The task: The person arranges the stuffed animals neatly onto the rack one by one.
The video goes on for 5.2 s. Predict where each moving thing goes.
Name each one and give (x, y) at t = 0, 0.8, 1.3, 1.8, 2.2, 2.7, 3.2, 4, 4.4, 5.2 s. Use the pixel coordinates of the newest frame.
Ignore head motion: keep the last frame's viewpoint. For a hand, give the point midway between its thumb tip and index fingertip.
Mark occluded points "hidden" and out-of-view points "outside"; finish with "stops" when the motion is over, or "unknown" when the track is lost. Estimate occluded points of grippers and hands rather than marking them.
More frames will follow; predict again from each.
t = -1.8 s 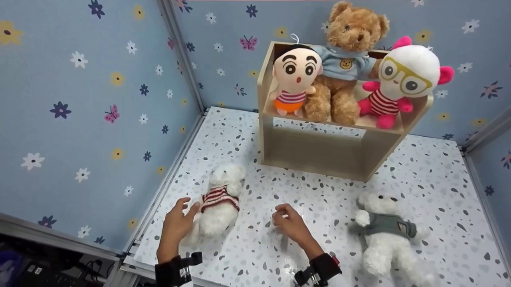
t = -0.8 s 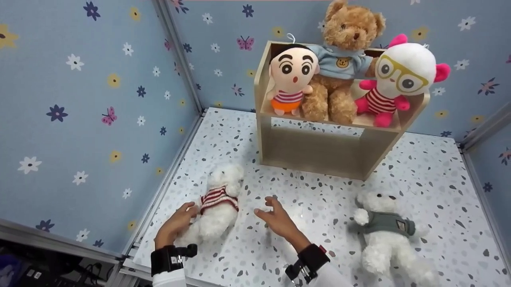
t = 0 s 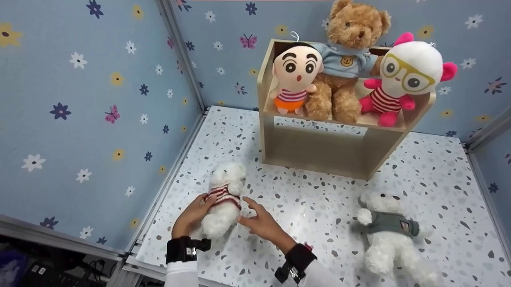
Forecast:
left hand: (207, 191) (214, 191) (216, 193) (215, 193) (216, 193) (216, 193) (217, 193) (218, 193) stops
right hand: (236, 203) (229, 206) (228, 206) (228, 208) (228, 210) (229, 211) (229, 212) (231, 213) (232, 213) (237, 210)

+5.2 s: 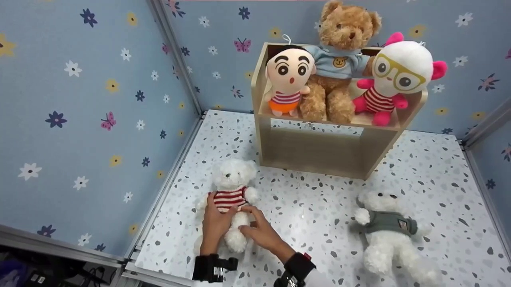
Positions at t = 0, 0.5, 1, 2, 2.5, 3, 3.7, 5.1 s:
white teddy bear in red striped sweater: (230, 199) (234, 198) (237, 197) (242, 197) (244, 195) (247, 194) (252, 193) (262, 192)
left hand: (219, 194) (223, 193) (226, 193) (230, 191) unknown
right hand: (235, 213) (239, 211) (241, 211) (248, 211) (250, 210) (255, 209) (261, 208) (271, 205)

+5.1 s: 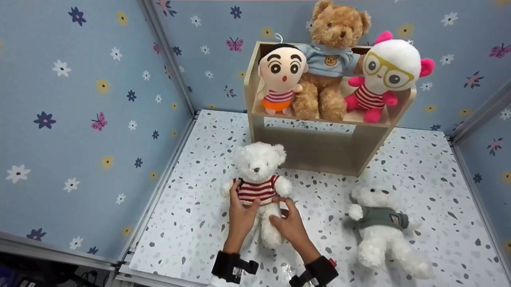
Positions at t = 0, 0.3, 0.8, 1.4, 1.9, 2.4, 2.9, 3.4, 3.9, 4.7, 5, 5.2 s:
white teddy bear in red striped sweater: (257, 191) (259, 189) (263, 187) (268, 183) (270, 181) (272, 176) (276, 173) (277, 166) (278, 157) (282, 146) (286, 145) (289, 143)
left hand: (244, 185) (245, 184) (248, 182) (253, 178) (255, 175) (258, 170) (261, 167) (262, 159) (264, 152) (267, 140) (272, 139) (274, 137)
right hand: (266, 203) (268, 203) (271, 200) (275, 197) (277, 196) (278, 195) (282, 194) (284, 194) (288, 196) (290, 207) stops

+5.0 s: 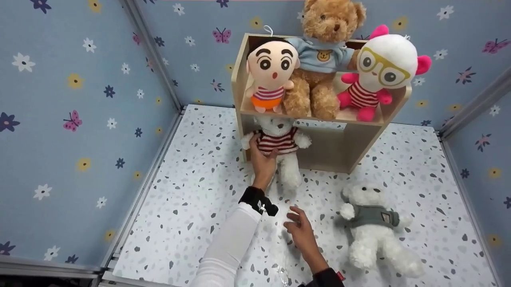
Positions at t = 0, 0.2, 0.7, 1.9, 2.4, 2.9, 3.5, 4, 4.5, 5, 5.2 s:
white teddy bear in red striped sweater: (277, 143) (279, 142) (278, 135) (277, 128) (277, 131) stops
left hand: (262, 137) (264, 135) (263, 129) (261, 120) (264, 124) (262, 125) (267, 136) (289, 174) (283, 202) (283, 222) (285, 223)

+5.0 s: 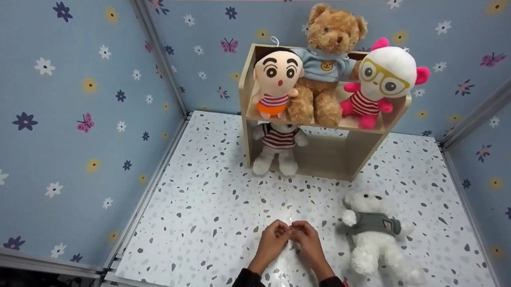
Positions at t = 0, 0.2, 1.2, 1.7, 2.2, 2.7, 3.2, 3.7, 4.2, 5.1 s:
left hand: (285, 227) (287, 228) (302, 225) (313, 222) (321, 219) (328, 220) (336, 227) (343, 238) (347, 243) (347, 245)
right hand: (287, 222) (287, 222) (311, 212) (343, 207) (379, 211) (390, 227) (383, 232) (377, 233) (376, 232) (372, 232)

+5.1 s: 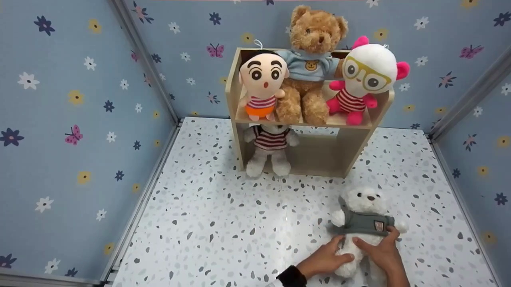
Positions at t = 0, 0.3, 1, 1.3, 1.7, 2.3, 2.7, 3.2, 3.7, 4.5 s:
white teddy bear in green sweater: (366, 226) (365, 227) (365, 227) (365, 227) (365, 228) (364, 226) (364, 225) (361, 222) (358, 220) (355, 220)
left hand: (343, 241) (344, 241) (342, 242) (342, 242) (342, 242) (340, 240) (339, 239) (336, 238) (333, 237) (329, 236)
right hand: (367, 227) (366, 227) (366, 227) (366, 228) (367, 228) (366, 227) (365, 226) (361, 223) (359, 222) (354, 221)

